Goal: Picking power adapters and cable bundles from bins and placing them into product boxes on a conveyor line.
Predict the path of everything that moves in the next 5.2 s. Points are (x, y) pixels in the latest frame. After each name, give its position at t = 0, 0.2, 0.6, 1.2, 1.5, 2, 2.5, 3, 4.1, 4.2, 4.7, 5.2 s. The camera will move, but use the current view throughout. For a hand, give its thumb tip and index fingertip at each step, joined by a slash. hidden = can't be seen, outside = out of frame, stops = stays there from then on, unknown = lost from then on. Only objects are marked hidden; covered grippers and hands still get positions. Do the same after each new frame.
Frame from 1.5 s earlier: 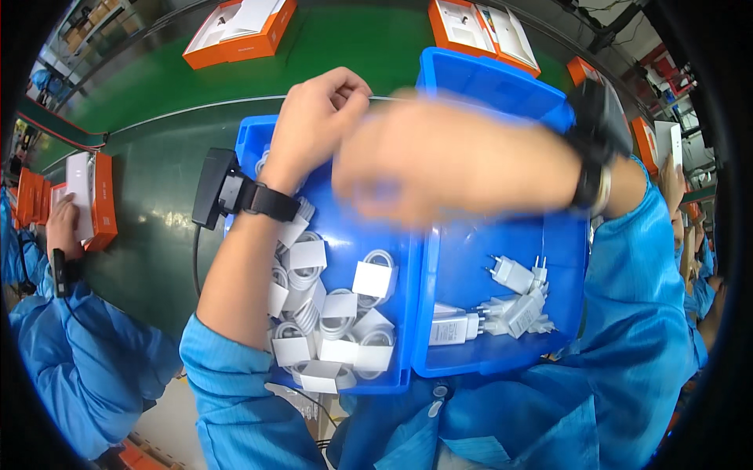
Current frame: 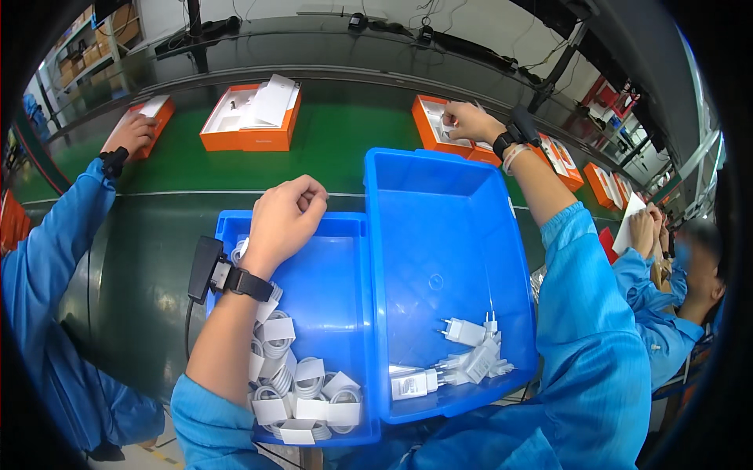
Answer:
white power adapter: (464, 333) (464, 333) (464, 333) (462, 329) (442, 303) (426, 291) (430, 276) (372, 66) hidden hidden hidden hidden
left hand: (318, 197)/(318, 198) (320, 198)/(320, 198) (319, 200)/(319, 200) (315, 189)/(313, 191) (314, 192)/(313, 192) (317, 195)/(316, 194) (320, 197)/(318, 196) (327, 205)/(326, 206) (327, 215)/(328, 216) (319, 215)/(318, 214) (316, 199)/(314, 198) (318, 203)/(315, 203)
right hand: (450, 135)/(448, 121) (456, 139)/(452, 127) (463, 147)/(458, 138) (455, 332)/(455, 305) (445, 322)/(447, 295) (441, 298)/(448, 282) (443, 288)/(426, 253) (379, 74)/(372, 45) (347, 99)/(346, 100) (312, 110)/(308, 109) (310, 375)/(315, 361) (318, 381)/(308, 360)

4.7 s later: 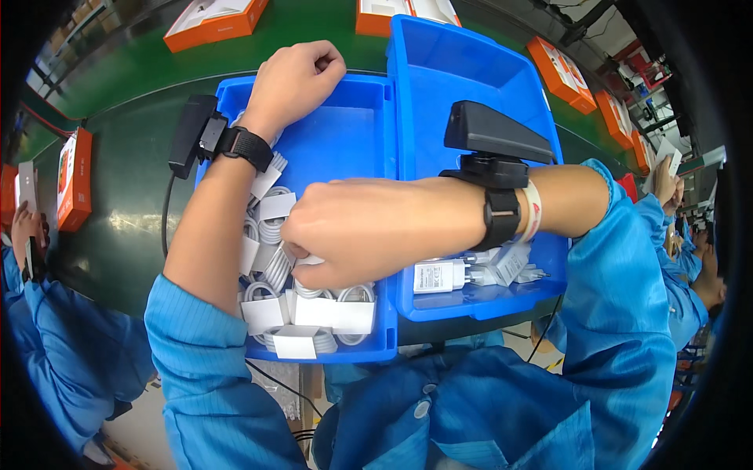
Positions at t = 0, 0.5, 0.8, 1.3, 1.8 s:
coiled white cable bundle: (311, 270) (317, 274) (337, 128) (431, 20) hidden
right hand: (320, 264)/(327, 248) (330, 272)/(319, 248) (370, 129)/(348, 101) (435, 28)/(431, 15) (457, 23)/(455, 18)

